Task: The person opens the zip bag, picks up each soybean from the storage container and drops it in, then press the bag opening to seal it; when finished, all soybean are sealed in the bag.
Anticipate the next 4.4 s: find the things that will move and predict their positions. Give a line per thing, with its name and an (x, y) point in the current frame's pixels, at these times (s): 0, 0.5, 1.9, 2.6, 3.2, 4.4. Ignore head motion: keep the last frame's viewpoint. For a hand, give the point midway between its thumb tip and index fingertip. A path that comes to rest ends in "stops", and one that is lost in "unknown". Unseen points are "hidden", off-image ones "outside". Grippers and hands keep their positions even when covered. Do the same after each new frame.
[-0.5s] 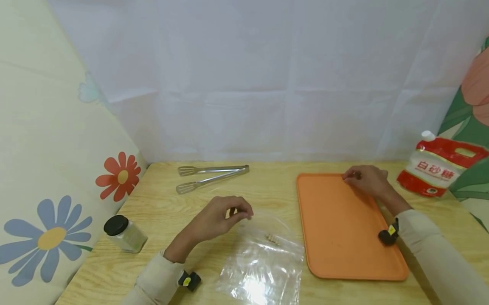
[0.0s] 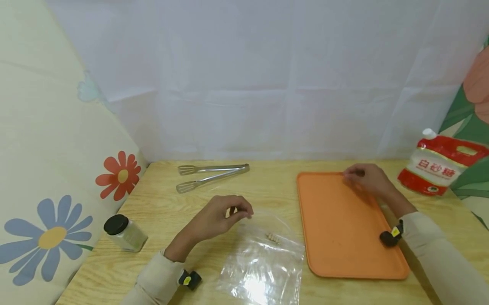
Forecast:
small pale soybean: (345, 175) (339, 174) (280, 221) hidden hidden hidden
left hand: (234, 214) (235, 214) (235, 214) (236, 212) (229, 201) (234, 209)
right hand: (326, 174) (322, 174) (268, 219) (274, 233) (287, 211) (235, 209)

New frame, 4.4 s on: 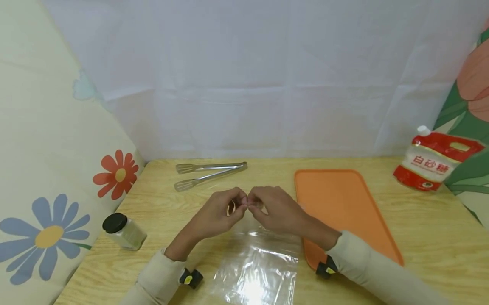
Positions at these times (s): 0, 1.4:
right hand: (234, 206) (273, 209)

